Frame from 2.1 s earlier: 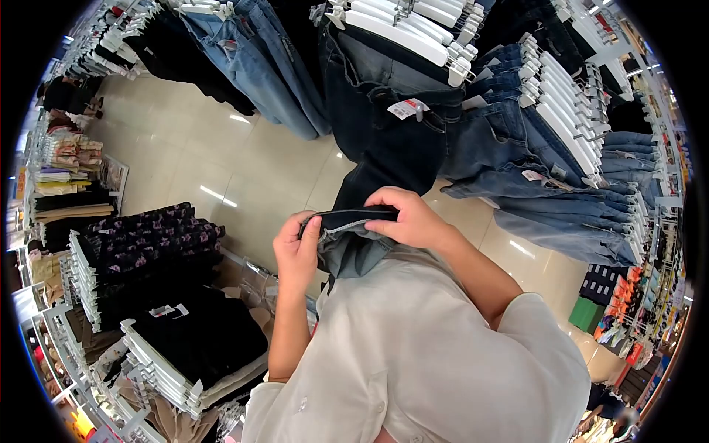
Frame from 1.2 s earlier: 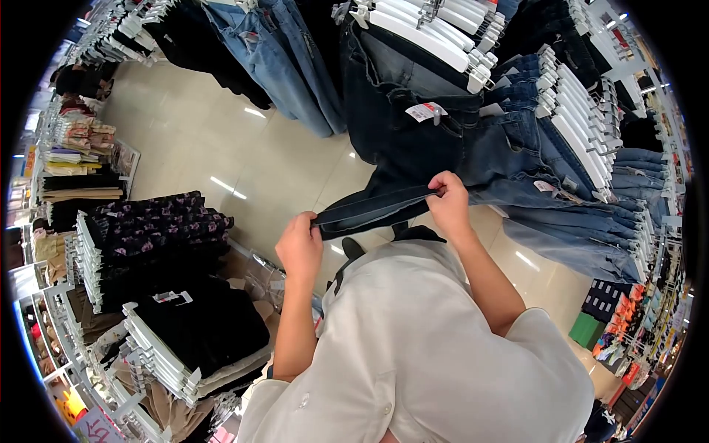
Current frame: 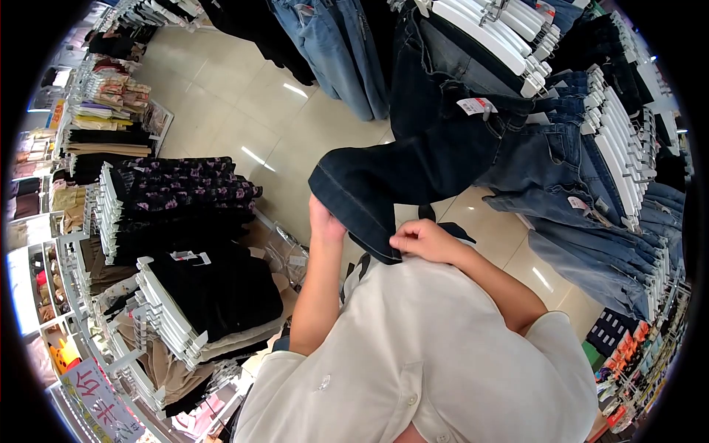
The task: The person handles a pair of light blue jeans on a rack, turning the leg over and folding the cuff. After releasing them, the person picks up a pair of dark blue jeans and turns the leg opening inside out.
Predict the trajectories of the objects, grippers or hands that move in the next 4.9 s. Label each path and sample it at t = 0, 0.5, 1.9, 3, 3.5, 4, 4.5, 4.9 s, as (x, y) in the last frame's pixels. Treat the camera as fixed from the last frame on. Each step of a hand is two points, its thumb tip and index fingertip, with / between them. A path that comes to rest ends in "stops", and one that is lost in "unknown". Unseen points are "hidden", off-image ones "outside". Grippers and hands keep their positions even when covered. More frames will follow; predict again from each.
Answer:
dark blue jeans: (445, 144) (446, 146) (440, 146) (440, 147) (450, 135) (451, 105) stops
left hand: (324, 175)/(345, 165) (327, 181)/(352, 167) (318, 218)/(323, 210) (327, 250)/(330, 245) (323, 262)/(323, 259) (342, 255)/(344, 256) (335, 259)/(336, 259) (340, 259)/(342, 260)
right hand: (394, 240)/(399, 245) (404, 183)/(392, 197) (443, 189)/(439, 203) (454, 178)/(442, 179) (444, 202)/(442, 207) (438, 222)/(436, 226) (465, 160)/(463, 154) (473, 110)/(470, 109)

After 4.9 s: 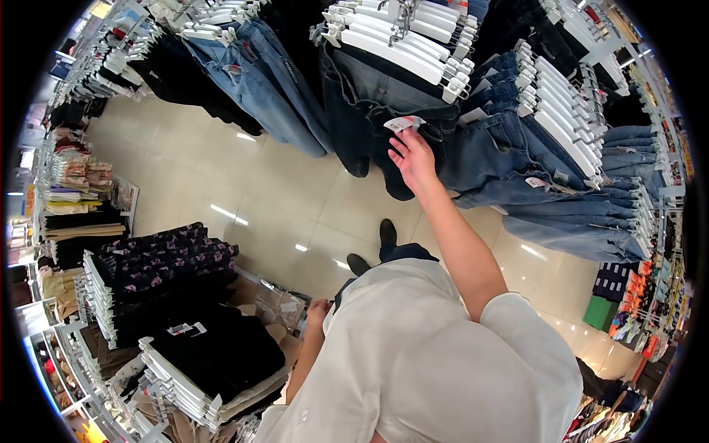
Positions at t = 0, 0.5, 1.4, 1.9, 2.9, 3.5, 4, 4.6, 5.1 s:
dark blue jeans: (385, 122) (386, 115) (392, 117) (389, 119) (390, 118) (398, 121) (397, 130) (402, 137) (402, 131)
left hand: (325, 298)/(327, 299) (325, 293)/(326, 294) (326, 286)/(327, 289) (318, 277)/(320, 277) (329, 282)/(332, 284) (324, 278)/(327, 280) (341, 227)/(342, 229) (371, 114)/(374, 102) (366, 134)/(364, 131)
right hand: (407, 131)/(404, 129) (420, 140)/(418, 139) (431, 145)/(426, 140) (429, 142)/(424, 139) (430, 145)/(425, 144) (449, 146)/(462, 139) (430, 142)/(430, 141) (439, 134)/(435, 126) (453, 127)/(451, 123)

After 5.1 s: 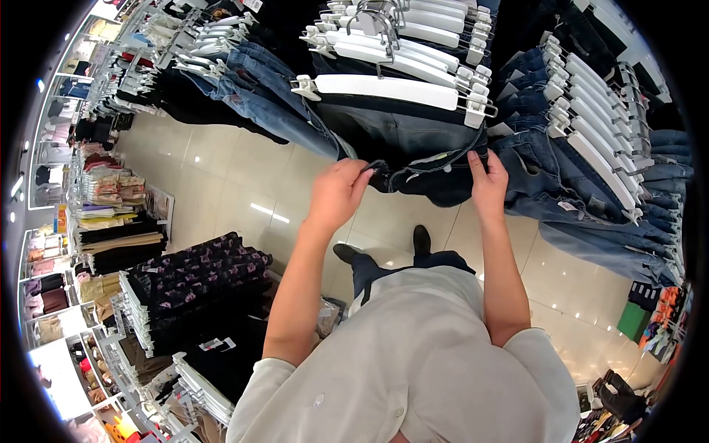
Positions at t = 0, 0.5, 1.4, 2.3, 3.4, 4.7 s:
dark blue jeans: (412, 161) (402, 167) (401, 161) (400, 169) (396, 171) (406, 156)
left hand: (367, 173)/(365, 170) (367, 172)/(371, 177) (374, 189)/(377, 188) (376, 195)/(378, 193) (373, 197)/(374, 192) (396, 189)/(395, 190)
right hand: (471, 153)/(470, 147) (473, 154)/(473, 147) (410, 197)/(414, 191) (416, 203)/(418, 207) (419, 200)/(422, 170) (405, 172)/(405, 177)

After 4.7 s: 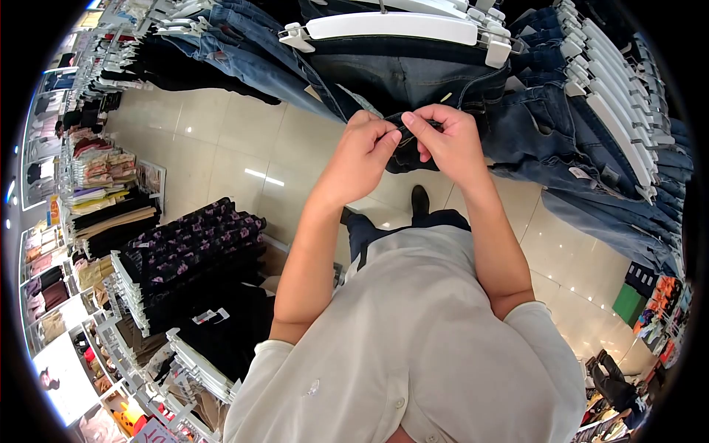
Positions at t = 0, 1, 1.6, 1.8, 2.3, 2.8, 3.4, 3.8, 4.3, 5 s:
left hand: (397, 136)/(396, 138) (384, 134)/(399, 124) (384, 135)/(390, 115) (384, 136)/(391, 117) (376, 139)/(383, 123) (372, 133)/(373, 117) (372, 131)/(371, 119) (365, 145)/(371, 134) (398, 151)/(403, 136) (393, 133)/(400, 142)
right hand: (408, 117)/(407, 124) (411, 118)/(414, 123) (414, 125)/(420, 129) (413, 127)/(420, 131) (413, 137)/(417, 136) (418, 140)/(415, 127) (415, 143)/(417, 130) (416, 145)/(418, 132) (419, 147)/(416, 130) (418, 119)/(424, 121)

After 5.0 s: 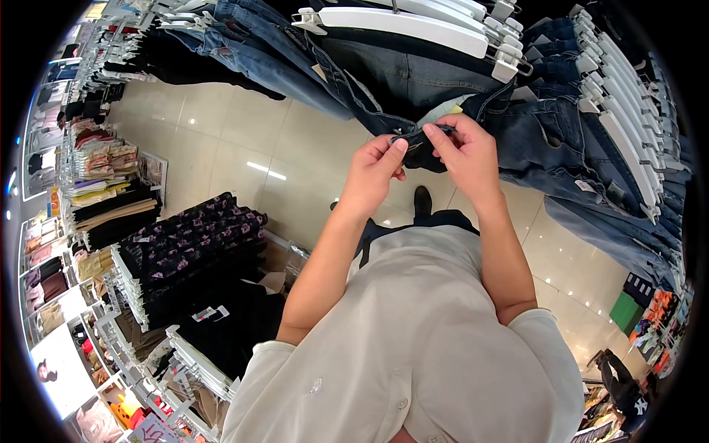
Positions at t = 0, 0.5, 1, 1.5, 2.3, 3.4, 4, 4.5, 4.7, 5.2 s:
dark blue jeans: (412, 111) (412, 111) (411, 111) (411, 110) (411, 109) (407, 104) (407, 104) (404, 113) (396, 119) (371, 111)
left hand: (403, 142)/(409, 151) (399, 135)/(407, 152) (396, 134)/(412, 145) (392, 132)/(410, 145) (391, 131)/(404, 150) (338, 182)/(339, 191) (333, 80)/(326, 60) (362, 131)/(361, 126) (353, 138)/(354, 137) (335, 125)/(349, 130)
right hand: (429, 129)/(435, 130) (427, 126)/(433, 128) (426, 127)/(432, 127) (426, 127)/(432, 127) (426, 129)/(432, 129) (392, 200)/(384, 196) (379, 230)/(377, 225) (381, 232)/(382, 228) (377, 228)/(377, 222) (362, 210)/(387, 182)

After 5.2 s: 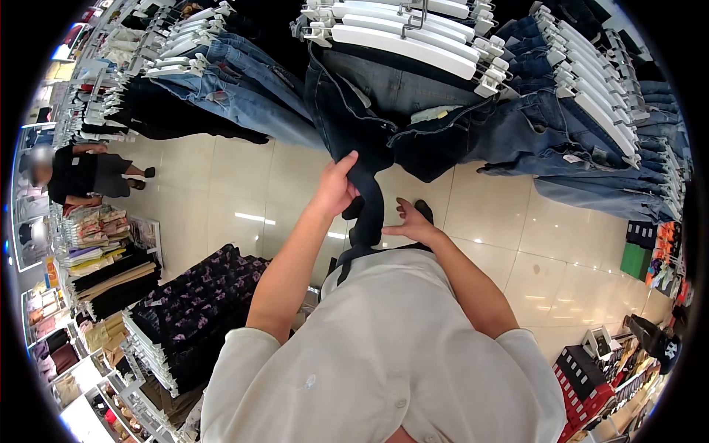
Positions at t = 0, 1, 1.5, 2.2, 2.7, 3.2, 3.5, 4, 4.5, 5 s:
dark blue jeans: (388, 135) (368, 139) (364, 137) (367, 141) (377, 139) (373, 145) (370, 151) (373, 153) (373, 152) (365, 155)
left hand: (352, 153)/(364, 157) (349, 240)/(351, 233) (329, 209)/(327, 225) (357, 216)/(357, 215) (349, 231)/(344, 227) (334, 216)/(337, 202) (328, 213)/(344, 202) (319, 216)/(338, 214) (322, 211)/(342, 206) (305, 207)/(328, 210)
right hand: (384, 231)/(399, 200) (365, 153)/(349, 157) (367, 230)/(358, 209) (363, 217)/(358, 215) (397, 190)/(387, 189) (388, 200)/(375, 195) (395, 194)/(376, 197) (415, 176)/(400, 185) (409, 183)/(390, 192) (416, 182)/(410, 192)

